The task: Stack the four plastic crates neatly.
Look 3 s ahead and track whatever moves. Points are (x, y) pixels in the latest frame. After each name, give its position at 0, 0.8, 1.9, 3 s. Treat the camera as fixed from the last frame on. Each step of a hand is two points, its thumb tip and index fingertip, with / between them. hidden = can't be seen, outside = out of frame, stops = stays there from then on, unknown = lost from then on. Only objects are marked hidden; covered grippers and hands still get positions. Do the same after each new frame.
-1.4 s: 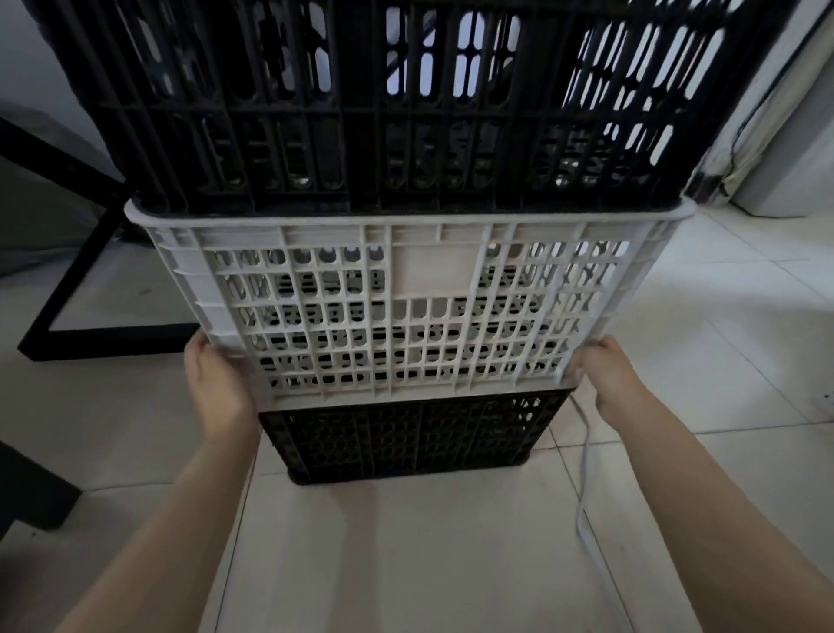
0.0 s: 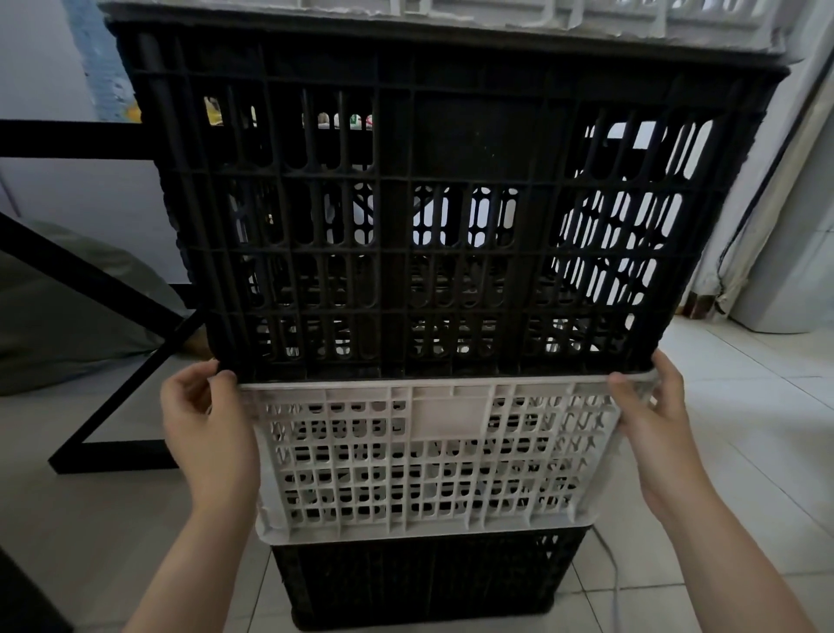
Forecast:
black plastic crate: (443, 215) (426, 218) (445, 221) (448, 204)
white plastic crate with long slots: (456, 16) (456, 16) (456, 16) outside
left hand: (219, 375)/(217, 360) (232, 375)/(219, 362) (269, 367)/(207, 324) (406, 56)/(393, 33)
right hand: (610, 363)/(651, 336) (580, 373)/(646, 335) (627, 379)/(647, 342) (484, 89)/(496, 42)

